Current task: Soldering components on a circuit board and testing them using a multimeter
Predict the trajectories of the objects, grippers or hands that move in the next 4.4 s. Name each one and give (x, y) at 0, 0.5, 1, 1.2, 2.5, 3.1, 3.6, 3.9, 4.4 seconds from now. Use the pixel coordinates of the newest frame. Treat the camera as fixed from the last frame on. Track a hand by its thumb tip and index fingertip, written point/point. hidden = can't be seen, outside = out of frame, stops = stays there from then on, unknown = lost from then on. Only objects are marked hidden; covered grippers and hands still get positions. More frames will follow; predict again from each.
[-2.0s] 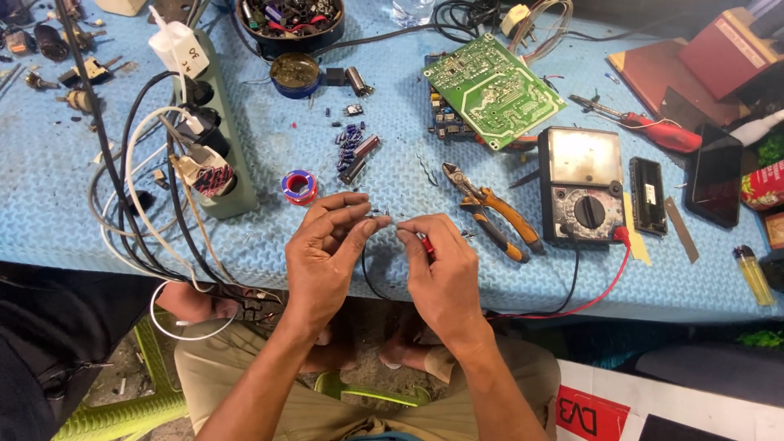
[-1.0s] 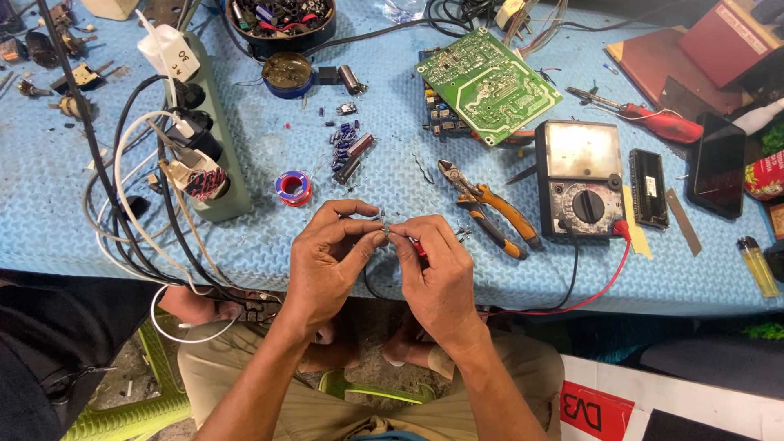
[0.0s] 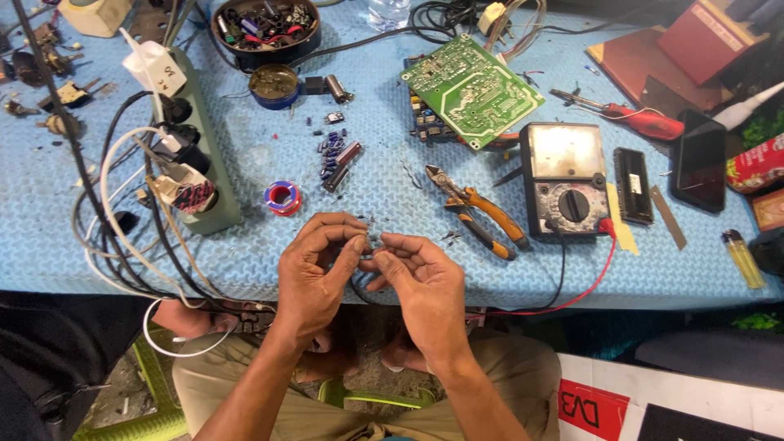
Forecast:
black multimeter probe: (356, 263) (363, 262) (361, 266) (359, 267) (306, 256) (347, 258) (381, 269) stops
left hand: (358, 238)/(366, 239) (361, 240)/(367, 240) (358, 248)/(364, 249) (361, 252)/(366, 252) (298, 222)/(303, 216) (354, 236)/(354, 222) (389, 254)/(388, 237) (388, 254)/(388, 240) (388, 256)/(388, 243)
right hand: (378, 258)/(378, 241) (382, 257)/(378, 247) (381, 260)/(377, 255) (380, 260)/(378, 258) (345, 245)/(343, 243) (401, 246)/(397, 236) (403, 245)/(405, 244) (400, 243)/(401, 245) (397, 244)/(398, 247)

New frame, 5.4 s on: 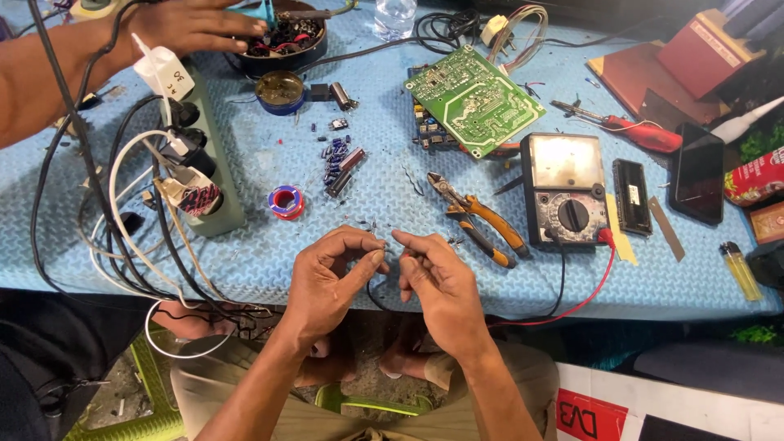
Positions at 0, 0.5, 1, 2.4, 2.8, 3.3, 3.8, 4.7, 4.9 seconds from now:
red multimeter probe: hidden hidden hidden hidden hidden (391, 246) (386, 251) (379, 258) (378, 256)
black multimeter probe: (371, 274) (379, 273) (382, 271) (339, 254) (340, 254) (348, 261) stops
left hand: (381, 255)/(381, 250) (382, 257)/(384, 255) (381, 259)/(383, 259) (343, 228)/(341, 219) (346, 231)/(342, 219) (359, 241)/(354, 229) (362, 243)/(358, 231) (355, 240)/(350, 238) (356, 243)/(350, 238)
right hand: (409, 261)/(396, 236) (399, 263)/(393, 253) (401, 261)/(394, 258) (382, 230)/(377, 231) (383, 227)/(385, 237) (374, 234)/(369, 244) (376, 235)/(370, 245) (375, 264)/(375, 239) (375, 264)/(373, 244)

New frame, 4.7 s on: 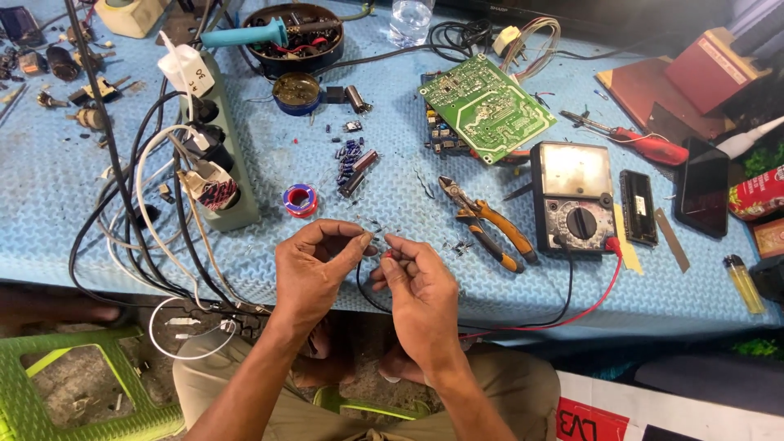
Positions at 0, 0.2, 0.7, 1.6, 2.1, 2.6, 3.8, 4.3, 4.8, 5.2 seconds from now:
red multimeter probe: (388, 256) (388, 254) (419, 255) (475, 257) hidden hidden (445, 255) hidden hidden hidden
black multimeter probe: (360, 261) (362, 261) (363, 260) (353, 249) (350, 253) (350, 257) (363, 255) (368, 264) (374, 270) (376, 275)
tiny capacitor: (377, 238) (379, 237) (379, 243) (449, 244) hidden hidden hidden hidden hidden hidden
left hand: (366, 237)/(361, 235) (366, 240)/(361, 235) (367, 243)/(360, 239) (355, 230)/(352, 223) (349, 225)/(347, 218) (349, 231)/(351, 224) (374, 230)/(384, 217) (378, 239)/(377, 218) (386, 244)/(391, 237) (392, 248)/(397, 241)
right hand: (384, 261)/(385, 237) (385, 261)/(383, 242) (389, 259)/(385, 250) (459, 240)/(460, 241) (388, 244)/(381, 245) (379, 249)/(383, 245) (422, 239)/(413, 243) stops

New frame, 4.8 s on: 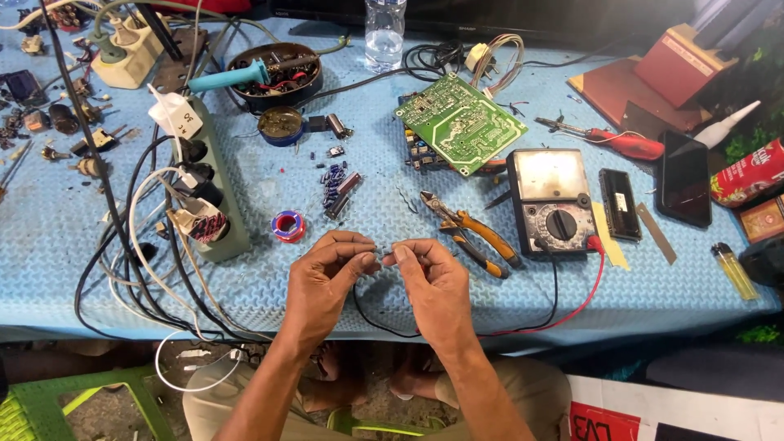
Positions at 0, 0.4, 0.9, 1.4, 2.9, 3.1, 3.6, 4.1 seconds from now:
left hand: (366, 256)/(371, 248) (371, 259)/(376, 252) (370, 262)/(371, 258) (370, 263)/(371, 260) (375, 264)/(380, 261) (375, 263)/(379, 261) (374, 264)/(377, 265) (367, 261)/(371, 262)
right hand: (399, 251)/(391, 251) (397, 251)/(390, 251) (394, 259)/(387, 258) (389, 267)/(384, 264) (389, 267)/(384, 274) (388, 267)/(384, 274) (384, 267)/(381, 276) (394, 275)/(389, 246)

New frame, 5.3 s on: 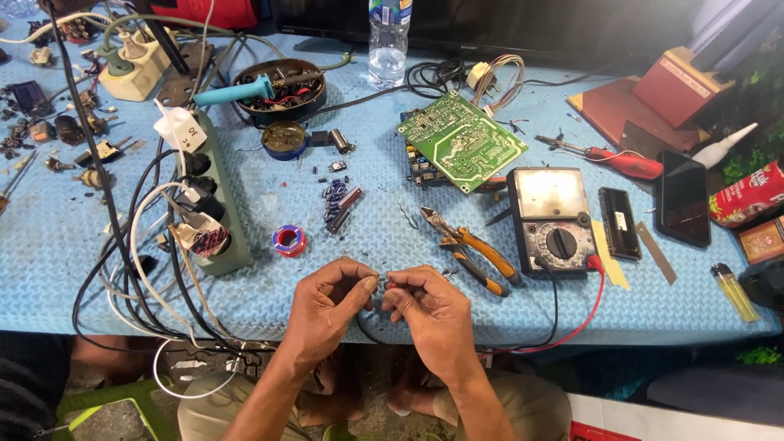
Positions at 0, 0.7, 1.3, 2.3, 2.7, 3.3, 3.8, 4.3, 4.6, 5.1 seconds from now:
red multimeter probe: hidden (394, 287) hidden hidden hidden hidden (394, 270) (404, 277) stops
black multimeter probe: (358, 311) (361, 314) (359, 317) (365, 315) (349, 289) (336, 287) (346, 291) (353, 293) stops
tiny capacitor: (382, 281) (385, 283) (386, 282) (389, 282) (430, 265) hidden hidden hidden hidden hidden
left hand: (372, 280)/(377, 283) (376, 286)/(380, 288) (376, 285)/(380, 288) (380, 287)/(382, 289) (347, 262)/(353, 260) (330, 257)/(333, 249) (352, 258)/(351, 246) (367, 267)/(363, 251) (368, 269)/(364, 254) (371, 270)/(368, 258)
right hand: (390, 292)/(387, 281) (391, 294)/(389, 285) (392, 293)/(389, 285) (397, 285)/(397, 290) (441, 257)/(440, 263) (364, 258)/(371, 259) (379, 258)/(379, 258) (383, 268)/(378, 259) (386, 265)/(383, 258) (383, 267)/(385, 258)

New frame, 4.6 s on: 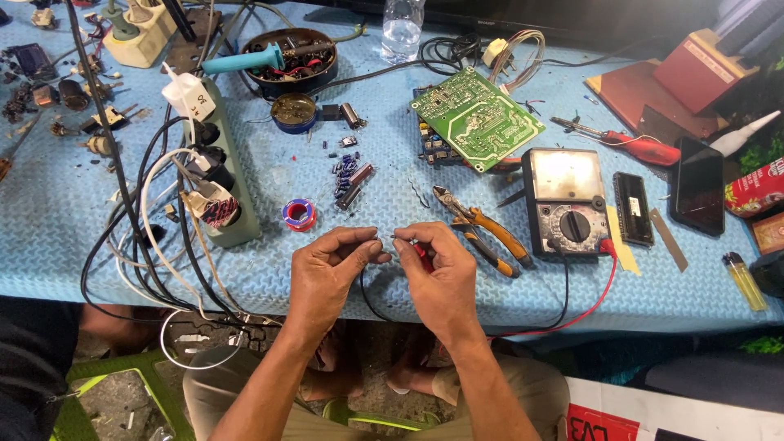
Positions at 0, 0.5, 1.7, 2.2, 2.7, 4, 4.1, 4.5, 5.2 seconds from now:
red multimeter probe: (420, 252) (420, 252) hidden (410, 291) stops
black multimeter probe: (364, 269) (365, 272) (364, 281) (362, 283) (360, 290) (361, 295) stops
left hand: (379, 245)/(375, 230) (382, 246)/(380, 234) (378, 247)/(378, 244) (377, 250)/(378, 249) (379, 252)/(381, 250) stops
right hand: (398, 242)/(396, 234) (395, 244)/(397, 234) (389, 257)/(390, 239) (389, 258)/(388, 248) (396, 258)/(389, 249) stops

